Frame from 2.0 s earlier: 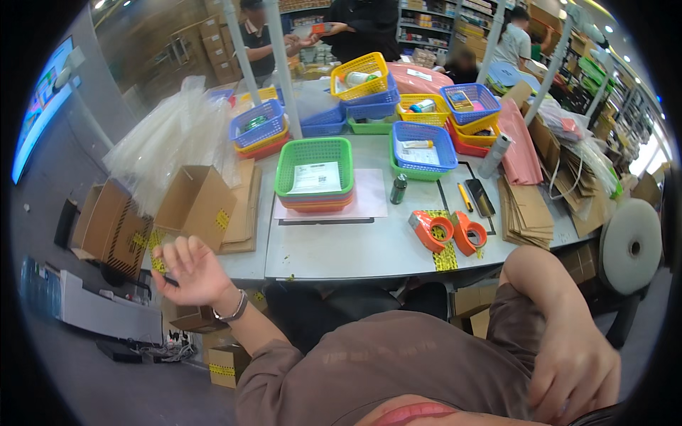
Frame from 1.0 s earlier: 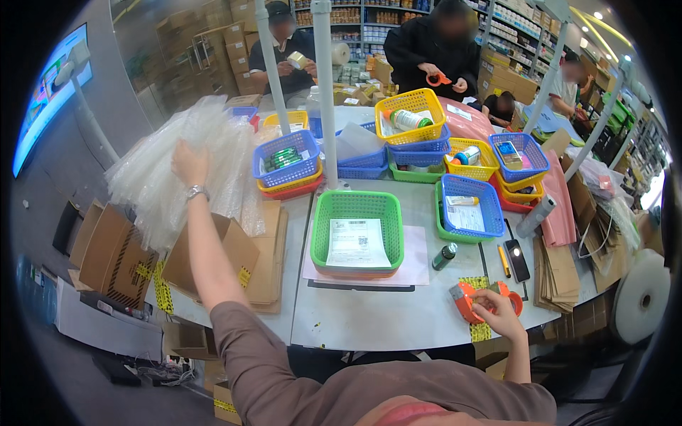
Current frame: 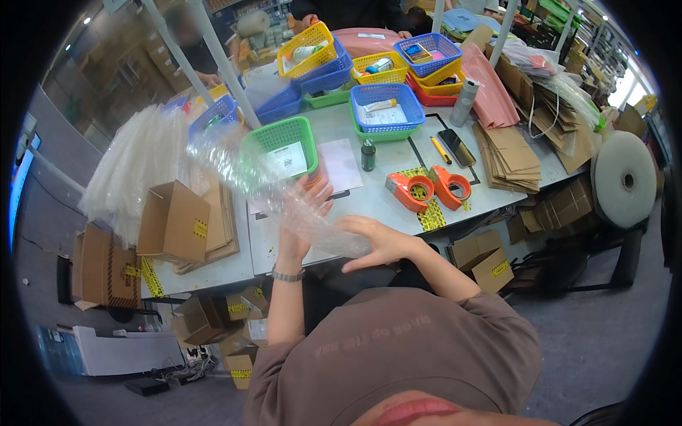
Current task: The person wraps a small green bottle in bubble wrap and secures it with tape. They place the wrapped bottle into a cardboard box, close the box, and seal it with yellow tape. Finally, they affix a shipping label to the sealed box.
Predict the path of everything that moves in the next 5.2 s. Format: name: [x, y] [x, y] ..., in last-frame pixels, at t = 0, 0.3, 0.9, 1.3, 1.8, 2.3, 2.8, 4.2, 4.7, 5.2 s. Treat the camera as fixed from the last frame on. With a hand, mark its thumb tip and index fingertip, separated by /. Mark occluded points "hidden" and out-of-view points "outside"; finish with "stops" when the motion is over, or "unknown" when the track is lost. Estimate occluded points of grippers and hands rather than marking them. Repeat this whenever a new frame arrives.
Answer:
small green bottle: [368, 155] [368, 155] [368, 155] [368, 155] [368, 155] [368, 155] [368, 155] [405, 175] [379, 120] [388, 105]
clear bubble wrap sheet: [279, 194] [352, 166] [330, 166] [389, 222] [364, 211] [310, 254] [318, 237] [357, 184] [343, 165] [374, 178]
orange tape dispenser: [450, 186] [450, 186] [450, 186] [450, 186] [450, 186] [447, 186] [475, 186] stops
left hand: [294, 196]/[309, 180] [357, 189]/[346, 182] [325, 188]/[315, 176] [363, 304]/[387, 247] [306, 166]/[295, 157] [258, 255]/[245, 250] [284, 240]/[267, 231] [343, 144]/[333, 134] [326, 114]/[315, 103] [369, 239]/[364, 221]
right hand: [350, 266]/[334, 224] [360, 221]/[365, 173] [374, 235]/[357, 201] [369, 147]/[361, 127] [387, 134]/[386, 104] [444, 206]/[450, 184] [435, 185]/[448, 164] [397, 191]/[385, 150] [371, 120]/[367, 120] [374, 111]/[389, 101]

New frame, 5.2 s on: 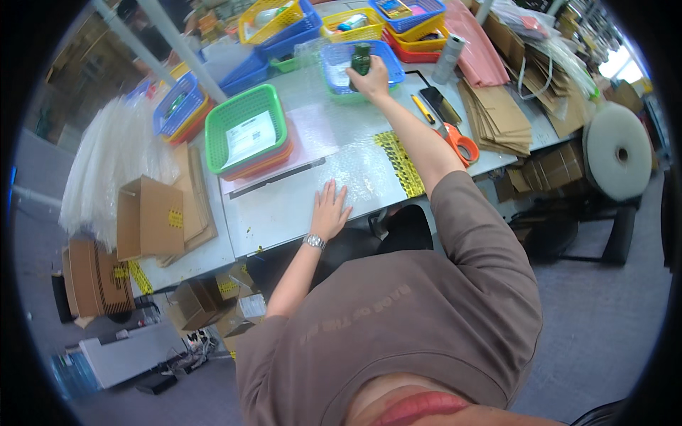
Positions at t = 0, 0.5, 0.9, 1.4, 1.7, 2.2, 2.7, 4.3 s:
small green bottle: [360, 64] [342, 169] [352, 185] [350, 183] [353, 181] [366, 179] [350, 181] [352, 185]
clear bubble wrap sheet: [350, 144] [344, 152] [339, 156] [339, 152] [326, 159] [326, 159] [326, 159] [335, 159]
left hand: [349, 207]/[343, 188] [339, 210]/[338, 202] [341, 202]/[335, 192] [336, 195]/[329, 179] [358, 197]/[341, 155] [384, 194]/[373, 144] [344, 195]/[335, 171] [342, 197]/[351, 178]
right hand: [345, 71]/[362, 59] [348, 180]/[351, 162] [361, 194]/[354, 175] [358, 191]/[361, 169] [355, 191]/[358, 171] [355, 188]/[359, 169] [357, 191]/[357, 170] [359, 178]/[354, 164]

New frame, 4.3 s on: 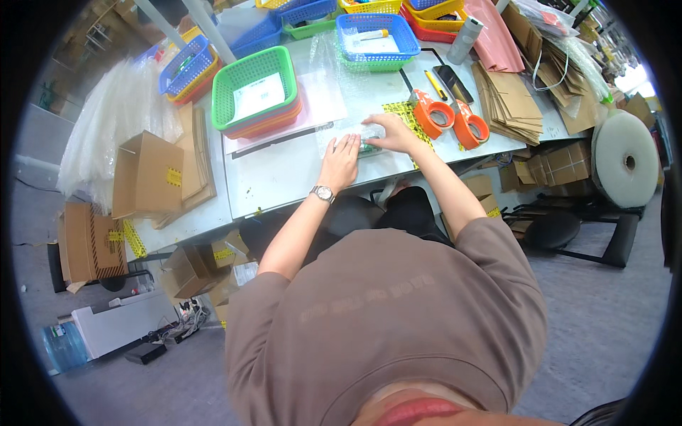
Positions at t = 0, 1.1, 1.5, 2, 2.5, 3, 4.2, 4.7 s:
small green bottle: [360, 147] [355, 153] [360, 165] [368, 182] [373, 185] [373, 171] [365, 164] [360, 150]
clear bubble wrap sheet: [346, 112] [352, 129] [354, 139] [346, 153] [353, 155] [357, 143] stops
left hand: [348, 160]/[359, 140] [350, 159]/[321, 150] [342, 158]/[317, 158] [318, 118]/[312, 105] [367, 147]/[362, 123] [364, 121]/[355, 102] [363, 177]/[360, 156] [351, 166]/[342, 144]
right hand: [368, 141]/[364, 127] [376, 152]/[383, 133] [374, 176]/[360, 153] [381, 190]/[373, 172] [384, 194]/[379, 177] [385, 180]/[378, 161] [372, 171]/[367, 154] [376, 158]/[373, 135]

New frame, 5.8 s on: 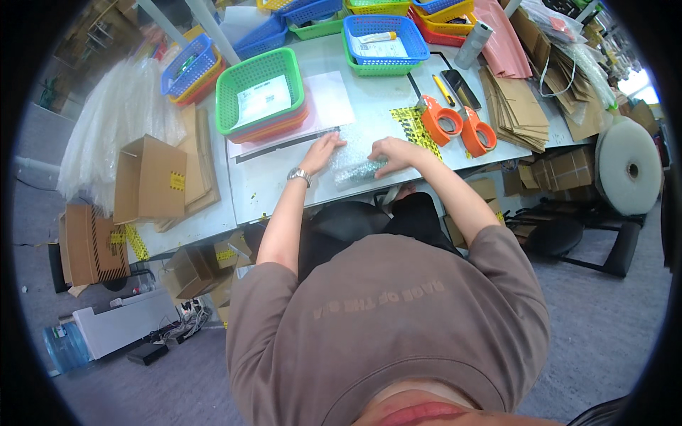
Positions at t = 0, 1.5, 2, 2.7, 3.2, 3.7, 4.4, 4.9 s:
small green bottle: [364, 170] [366, 144] [369, 142] [373, 140] [370, 142] [368, 138] [374, 139] hidden
clear bubble wrap sheet: [357, 165] [366, 143] [369, 141] [376, 137] [373, 139] [373, 132] [377, 135] [349, 155]
orange tape dispenser: [440, 120] [440, 120] [440, 120] [464, 121] [416, 138] [385, 151] [400, 165] [395, 155]
left hand: [339, 135]/[340, 134] [353, 158]/[354, 140] [366, 155]/[360, 125] [369, 157]/[357, 132] [367, 159]/[356, 128] [370, 156]/[354, 125] [366, 159]/[372, 140] [372, 161]/[374, 145]
right hand: [379, 177]/[371, 161] [380, 152]/[375, 136] [383, 146]/[382, 125] [477, 133]/[463, 115] [419, 144]/[418, 116] [386, 165]/[385, 139] [405, 172]/[402, 154] [394, 170]/[394, 161]

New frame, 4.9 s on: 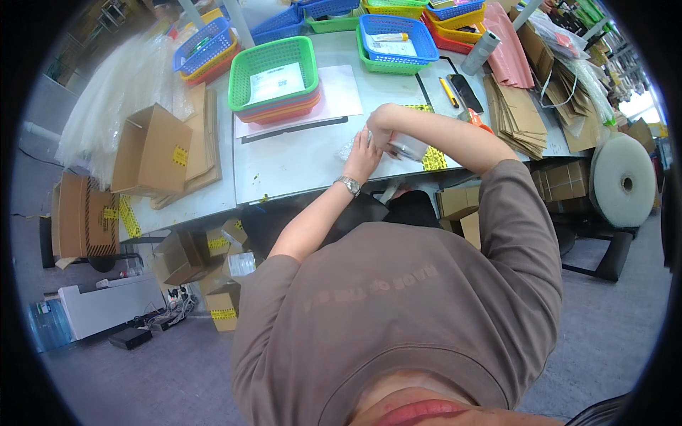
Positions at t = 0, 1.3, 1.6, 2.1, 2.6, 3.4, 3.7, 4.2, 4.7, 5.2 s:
small green bottle: hidden [363, 141] [359, 142] [359, 144] [369, 148] [376, 153] [361, 141] [357, 151] stops
clear bubble wrap sheet: [353, 147] [363, 141] [358, 140] [358, 142] [370, 145] [376, 152] [359, 139] [356, 149] stops
orange tape dispenser: [400, 148] [424, 127] [424, 127] [424, 127] [424, 127] [424, 127] [420, 125] [438, 128] [430, 152] [404, 177]
left hand: [375, 154]/[378, 139] [362, 140]/[351, 157] [357, 136]/[340, 152] [350, 143]/[340, 125] [361, 146]/[358, 135] [376, 164]/[380, 137] [371, 158]/[378, 144] [376, 185]/[387, 181] stops
right hand: [397, 162]/[397, 155] [382, 139]/[375, 137] [370, 140]/[372, 134] [360, 141]/[371, 128] [374, 143]/[375, 127] [374, 160]/[377, 146] [406, 136]/[422, 106] [436, 139]/[451, 112] [439, 158]/[434, 133] [404, 178]/[405, 162]

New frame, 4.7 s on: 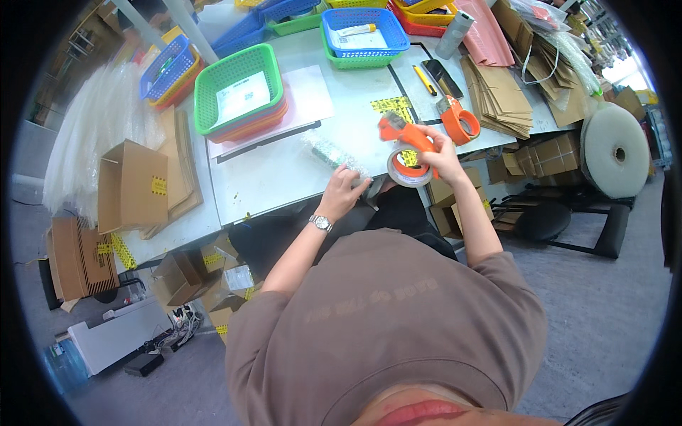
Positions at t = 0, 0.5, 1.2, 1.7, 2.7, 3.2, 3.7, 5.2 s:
small green bottle: [334, 158] [331, 157] [332, 136] [319, 130] hidden hidden [324, 156] [331, 141]
clear bubble wrap sheet: [332, 157] [329, 155] [332, 135] [319, 130] [323, 144] [320, 142] [324, 156] [331, 138]
orange tape dispenser: [408, 150] [384, 179] [396, 167] [362, 148] [379, 183] [410, 115] [411, 120] [411, 120]
left hand: [354, 188]/[369, 180] [357, 188]/[370, 180] [344, 140]/[327, 119] [322, 130]/[327, 112] [332, 108]/[320, 107] [336, 120]/[304, 122] [322, 149]/[294, 146] [329, 142]/[318, 130]
right hand: [418, 155]/[410, 128] [385, 179]/[384, 161] [406, 177]/[401, 144] [367, 159]/[361, 128] [392, 179]/[385, 171] [394, 132]/[397, 107] [355, 172]/[347, 141] [341, 140]/[344, 124]

